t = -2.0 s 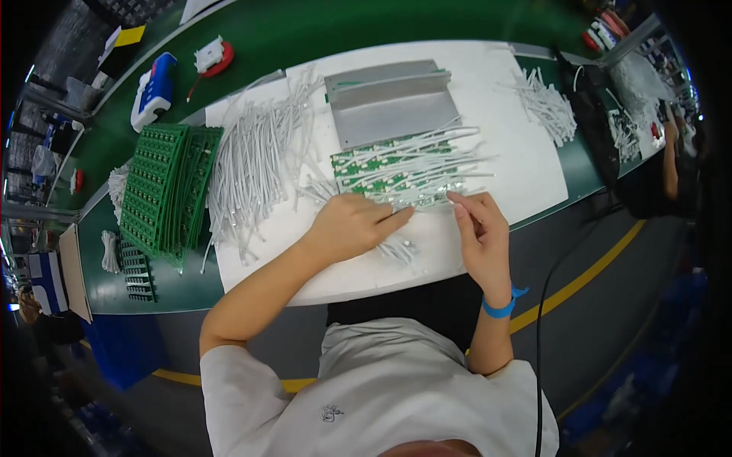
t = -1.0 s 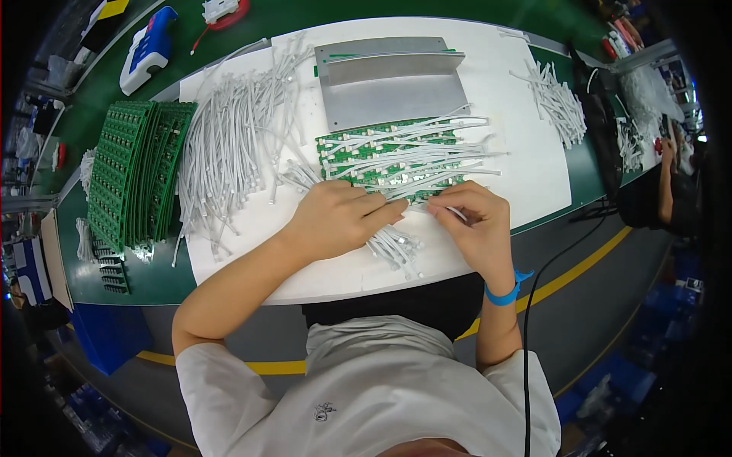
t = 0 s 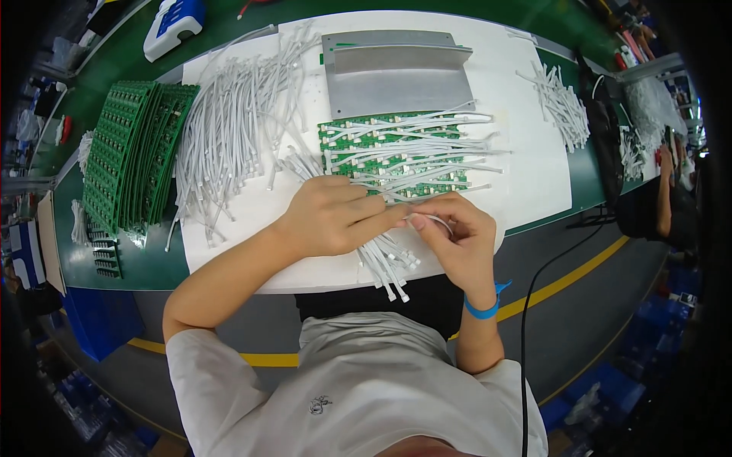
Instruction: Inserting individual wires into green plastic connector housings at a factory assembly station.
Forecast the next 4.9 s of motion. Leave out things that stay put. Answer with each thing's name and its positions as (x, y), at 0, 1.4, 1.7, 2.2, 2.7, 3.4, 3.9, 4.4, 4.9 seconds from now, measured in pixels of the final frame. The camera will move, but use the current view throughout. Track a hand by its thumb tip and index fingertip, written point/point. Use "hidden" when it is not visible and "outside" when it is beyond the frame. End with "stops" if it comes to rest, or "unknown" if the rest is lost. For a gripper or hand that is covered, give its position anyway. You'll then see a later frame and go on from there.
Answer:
bundle of white wires: (355, 226) (353, 210) (352, 210) (354, 210) (368, 173) (399, 203) (270, 100) (394, 187) (384, 167)
white wire with connectors: (441, 222) (449, 198) (449, 199) (446, 205) hidden hidden (418, 216) stops
white wire with connectors: hidden hidden hidden hidden hidden (408, 213) (526, 171) (453, 98) (464, 118)
left hand: (385, 223)/(404, 207) (371, 212)/(394, 198) (370, 212)/(392, 200) (372, 212)/(395, 198) (377, 189)/(387, 141) (423, 203)/(403, 223) (293, 68)/(295, 145) (407, 187)/(402, 177) (384, 192)/(408, 130)
right hand: (415, 219)/(416, 210) (424, 197)/(429, 195) (422, 200)/(425, 197) (419, 198)/(422, 197) (425, 208)/(432, 184) (421, 206)/(424, 204) (534, 168)/(523, 170) (432, 98)/(427, 91) (442, 120)/(443, 120)

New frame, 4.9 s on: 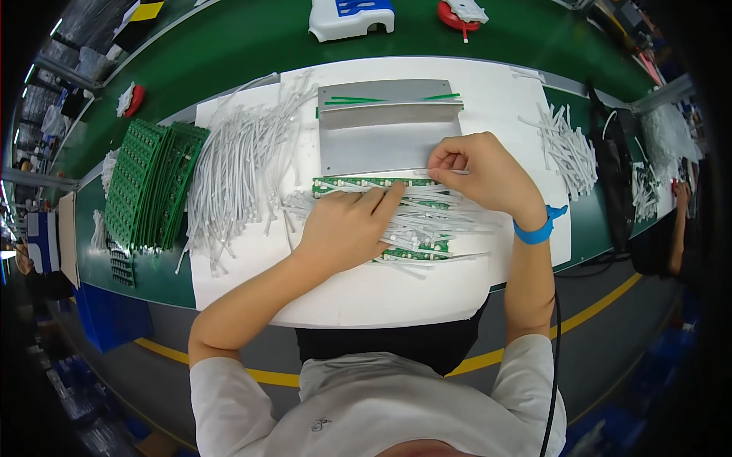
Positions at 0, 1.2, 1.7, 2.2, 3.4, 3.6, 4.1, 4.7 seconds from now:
bundle of white wires: (377, 217) (372, 226) (370, 225) (368, 226) (338, 196) (339, 195) (341, 232) (360, 233)
white wire with connectors: (460, 171) (449, 184) (448, 182) (446, 181) (448, 173) hidden hidden hidden
white wire with connectors: hidden hidden hidden hidden hidden hidden (395, 182) (507, 175)
left hand: (378, 240)/(402, 183) (377, 241)/(396, 188) (372, 244)/(401, 187) (376, 245)/(399, 187) (331, 213)/(346, 153) (329, 210)/(341, 151) (357, 226)/(366, 190) (362, 240)/(393, 211)
right hand: (436, 174)/(438, 173) (426, 189)/(428, 187) (423, 185)/(426, 185) (421, 185)/(424, 185) (410, 162)/(408, 164) (407, 179)/(404, 188) (433, 154)/(434, 160) (509, 101)/(491, 117)

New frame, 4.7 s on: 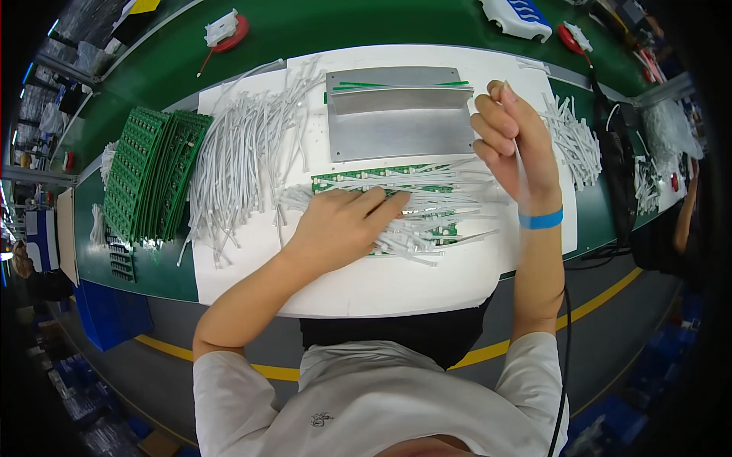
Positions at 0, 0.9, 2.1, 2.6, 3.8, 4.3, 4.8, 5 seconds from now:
white wire with connectors: (518, 160) (462, 176) (452, 181) (454, 177) (451, 171) (453, 169) (452, 171) (450, 174)
left hand: (370, 228)/(402, 198) (369, 230)/(402, 181) unknown
right hand: (519, 88)/(502, 103) (434, 183)/(435, 175) (426, 183)/(421, 174) (425, 179)/(430, 171) stops

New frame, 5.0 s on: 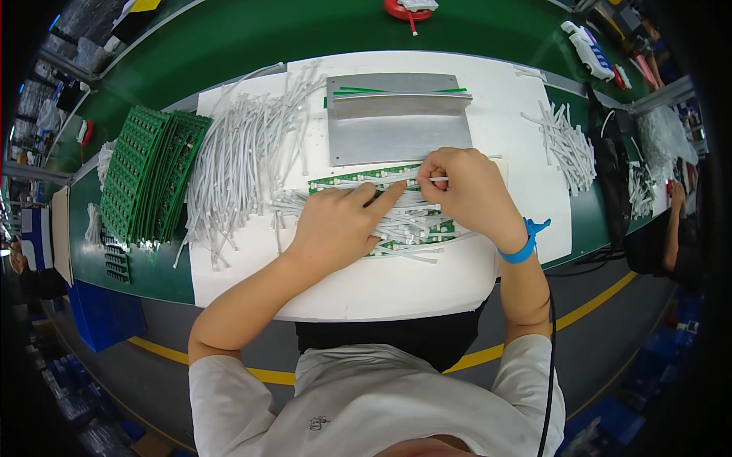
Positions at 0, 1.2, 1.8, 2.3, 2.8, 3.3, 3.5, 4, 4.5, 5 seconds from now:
white wire with connectors: hidden hidden hidden hidden hidden hidden (416, 226) (525, 246) (473, 204) (452, 197)
left hand: (369, 235)/(399, 186) (369, 236)/(400, 187) (362, 237)/(397, 187) (355, 234)/(401, 186) (366, 234)/(399, 186) (367, 232)/(400, 185) (370, 237)/(400, 196) (372, 241)/(412, 195) (378, 238)/(403, 195) (375, 236)/(402, 201)
right hand: (427, 184)/(427, 178) (427, 186)/(428, 183) (418, 183)/(421, 178) (418, 184)/(419, 180) (419, 181)/(425, 181) (447, 218)/(455, 201) (417, 237)/(428, 215) (569, 234)/(554, 228) (473, 198)/(463, 199) (424, 194)/(429, 192)

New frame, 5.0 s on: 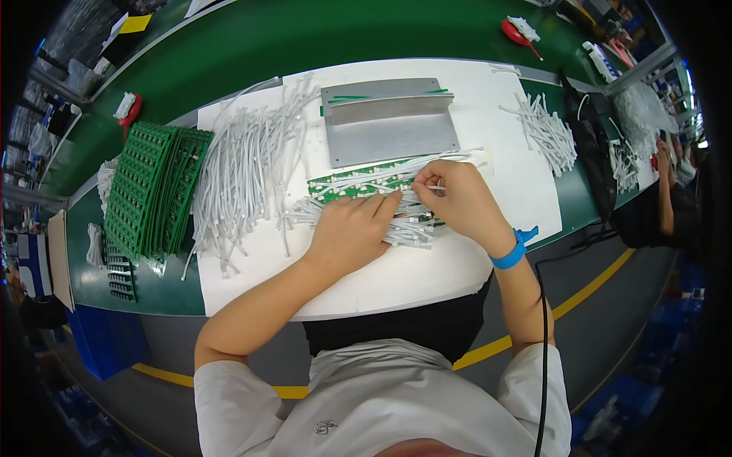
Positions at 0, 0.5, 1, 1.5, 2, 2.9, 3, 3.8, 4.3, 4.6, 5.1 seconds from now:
white wire with connectors: hidden hidden hidden hidden (409, 231) (511, 212) (504, 207) (461, 200) (450, 192) (455, 194) (451, 200)
left hand: (375, 233)/(397, 196) (375, 233)/(398, 196) (375, 233)/(397, 196) (370, 235)/(399, 197) (377, 246)/(400, 217) (369, 244)/(405, 207) (367, 241)/(405, 198) (381, 236)/(394, 199) (380, 239)/(395, 205) stops
right hand: (417, 188)/(421, 187) (416, 186)/(420, 185) (411, 187)/(415, 187) (432, 215)/(435, 207) (407, 239)/(410, 225) (548, 207)/(528, 213) (553, 201)/(533, 209) (467, 204)/(462, 208) (448, 201)/(462, 176) (453, 194)/(455, 192) (434, 199)/(438, 198)

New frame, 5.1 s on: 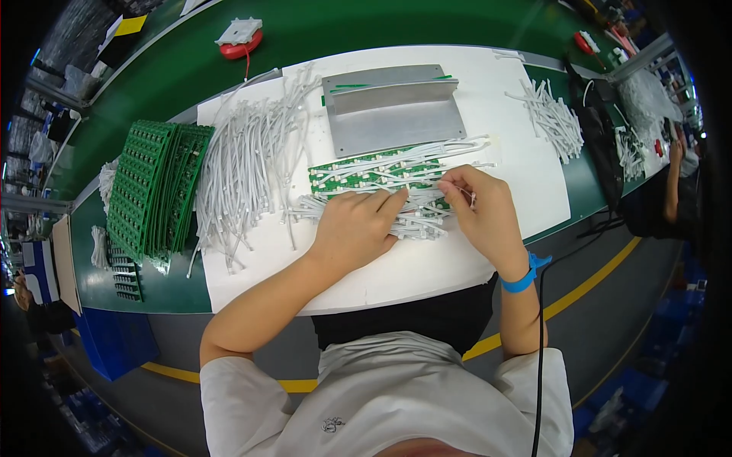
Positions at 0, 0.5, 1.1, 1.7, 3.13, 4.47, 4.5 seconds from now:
white wire with connectors: (460, 189) (446, 184) (444, 182) (437, 184) (453, 191) hidden hidden
left hand: (386, 230)/(406, 194) (387, 230)/(403, 196) (387, 230)/(402, 196) (385, 228)/(399, 197) (384, 215)/(399, 193) (387, 234)/(401, 214) (387, 234)/(402, 215)
right hand: (443, 187)/(447, 186) (427, 188)/(435, 187) (423, 189)/(430, 189) (419, 185)/(424, 183) (446, 239)/(451, 216) (424, 226)/(435, 212) (424, 228)/(435, 215)

